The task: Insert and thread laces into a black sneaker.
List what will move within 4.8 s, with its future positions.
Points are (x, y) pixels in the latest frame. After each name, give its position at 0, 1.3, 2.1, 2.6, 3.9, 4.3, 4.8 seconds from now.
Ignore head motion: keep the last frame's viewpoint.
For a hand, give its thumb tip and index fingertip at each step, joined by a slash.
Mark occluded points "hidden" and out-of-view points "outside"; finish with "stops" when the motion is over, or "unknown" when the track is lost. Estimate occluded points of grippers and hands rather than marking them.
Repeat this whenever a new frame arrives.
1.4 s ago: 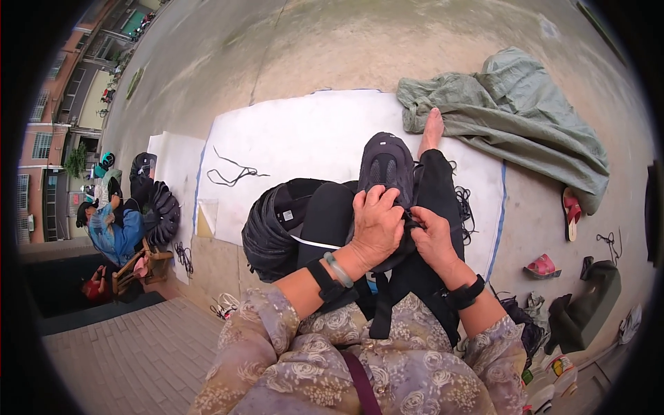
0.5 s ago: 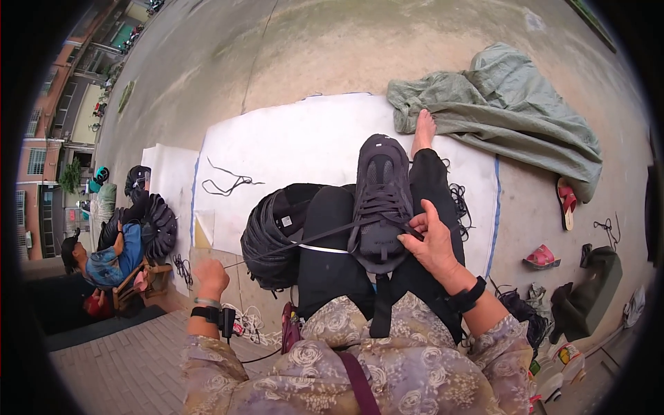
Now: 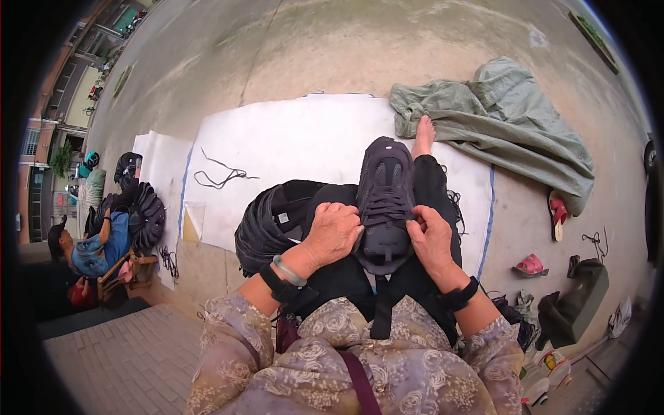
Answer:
black shoelace: (385, 212) (381, 217) (403, 238) (420, 216) (386, 209) stops
left hand: (357, 232)/(356, 224) (360, 296)/(345, 289) (368, 253)/(361, 256) (382, 225)/(383, 222) (377, 235)/(377, 225) (378, 233)/(379, 223) (379, 233)/(380, 220)
right hand: (410, 223)/(414, 210) (402, 220)/(406, 217) (460, 220)/(430, 216) (623, 134)/(614, 119) (402, 232)/(402, 223) (398, 228)/(397, 221) (395, 227)/(397, 221)

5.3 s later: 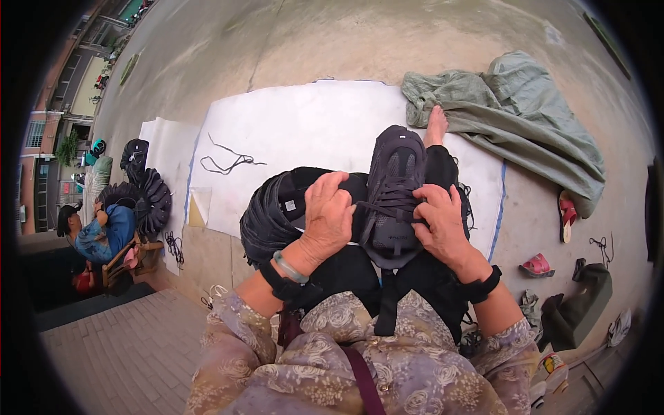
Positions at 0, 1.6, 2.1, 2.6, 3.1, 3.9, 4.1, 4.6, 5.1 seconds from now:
black shoelace: (390, 203) (397, 211) (397, 212) (398, 199) (401, 200) (400, 201) (398, 201) (402, 197) (402, 193)
left hand: (347, 208)/(343, 204) (258, 231)/(257, 228) (230, 217)/(232, 227) (368, 193)/(367, 206) (362, 200)/(362, 210) (370, 205)/(369, 204) (371, 204)/(371, 202) (379, 205)/(376, 196) (381, 204)/(375, 196)
right hand: (422, 225)/(421, 218) (519, 247)/(521, 239) (574, 233)/(566, 243) (433, 205)/(427, 212) (428, 215)/(426, 215) (426, 215)/(432, 218) (429, 216)/(436, 226) (390, 227)/(387, 223) (386, 215)/(384, 216)

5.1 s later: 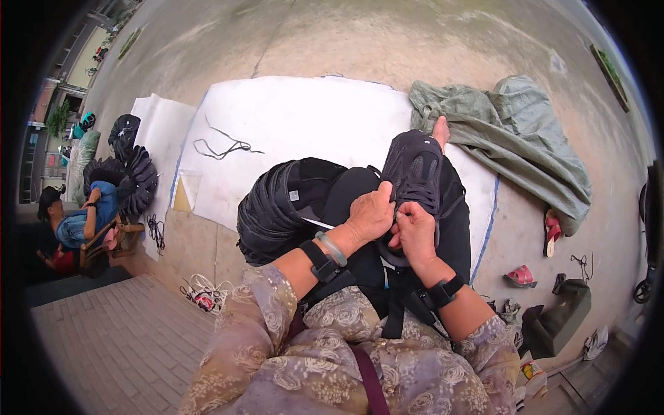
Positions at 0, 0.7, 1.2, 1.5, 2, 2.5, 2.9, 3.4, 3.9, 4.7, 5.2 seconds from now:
black shoelace: (413, 195) (414, 220) (434, 217) (430, 213) (400, 216) (402, 214) (408, 212) (410, 217) (407, 220) (413, 211) (413, 200)
left hand: (391, 204)/(386, 196) (385, 201)/(389, 202) (424, 229)/(423, 222) (421, 225)/(420, 218) (336, 231)/(336, 230) (318, 227)/(318, 211) (377, 207)/(380, 194) (371, 227)/(373, 199) (317, 219)/(319, 212) (402, 261)/(388, 258) (384, 224)/(382, 213)
right hand: (397, 215)/(394, 215) (501, 300)/(501, 302) (430, 235)/(442, 216) (428, 229)/(430, 221) (426, 238)/(432, 221) (434, 226)/(440, 213) (443, 218)/(437, 216) (456, 258)/(462, 245) (497, 261)/(498, 257) (444, 237)/(442, 242) (418, 232)/(426, 230)

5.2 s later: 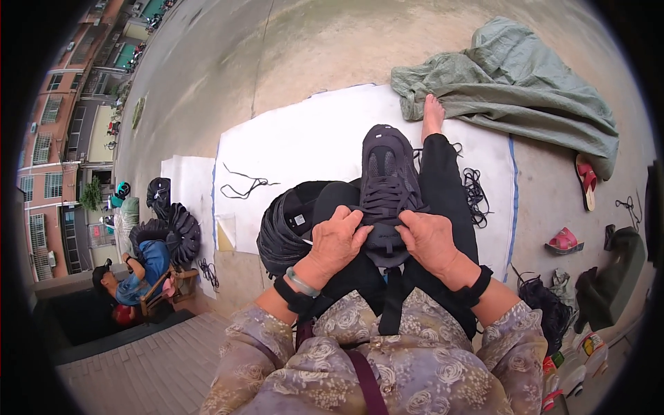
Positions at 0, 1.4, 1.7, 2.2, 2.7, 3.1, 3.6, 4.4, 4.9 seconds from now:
black shoelace: (385, 197) (408, 202) (412, 198) (381, 207) (366, 208) (351, 217) (374, 205) (384, 200) (387, 199)
left hand: (365, 228)/(359, 218) (400, 239)/(402, 213) (397, 237)/(402, 206) (315, 230)/(311, 225) (328, 217)/(334, 227) (333, 208)/(351, 214) (366, 219)/(367, 227) (375, 212)/(371, 218) (370, 207)/(367, 219)
right hand: (401, 229)/(407, 225) (427, 219)/(424, 230) (423, 210)/(420, 214) (420, 219)/(428, 221) (418, 215)/(429, 227) (360, 241)/(362, 251) (381, 238)/(384, 247) (382, 227)/(382, 224) (378, 224)/(376, 220)

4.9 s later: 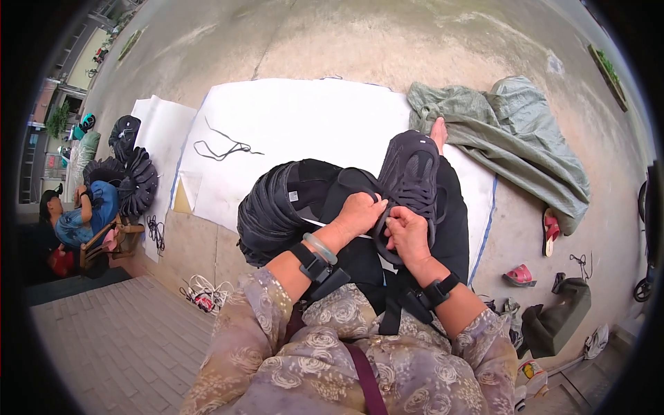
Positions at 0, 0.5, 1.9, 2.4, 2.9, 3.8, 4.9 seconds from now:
black shoelace: (403, 199) (404, 217) (386, 218) (402, 219) (407, 225) (416, 203) (416, 200)
left hand: (385, 202)/(376, 213) (378, 203)/(381, 214) (285, 225)/(281, 227) (357, 223)/(361, 213) (408, 252)/(409, 245) (412, 240)/(412, 236) (416, 229)/(419, 227)
right hand: (388, 220)/(386, 216) (448, 270)/(449, 271) (427, 236)/(430, 222) (433, 266)/(437, 260) (475, 252)/(476, 252) (432, 223)/(428, 230) (430, 221)/(430, 224)

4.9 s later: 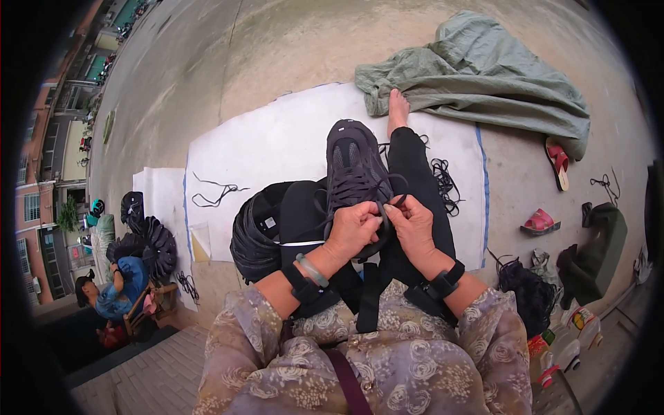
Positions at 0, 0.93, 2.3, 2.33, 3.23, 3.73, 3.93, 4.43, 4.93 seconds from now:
black shoelace: (365, 191) (362, 192) (361, 200) (363, 199) (338, 217) (337, 202) (345, 196) (356, 194) (351, 194)
left hand: (377, 218)/(382, 215) (382, 218)/(382, 215) (382, 229)/(379, 226) (377, 236)/(374, 234) (286, 229)/(285, 227) (303, 215)/(310, 222) (331, 217)/(334, 223) (339, 214)/(339, 217) (342, 214)/(339, 216)
right hand: (388, 206)/(390, 209) (388, 207)/(391, 209) (396, 209)/(396, 206) (397, 209)/(397, 206) (367, 226)/(366, 229) (352, 231)/(350, 231) (353, 231)/(350, 232) (353, 224)/(351, 226) (353, 223)/(350, 224)

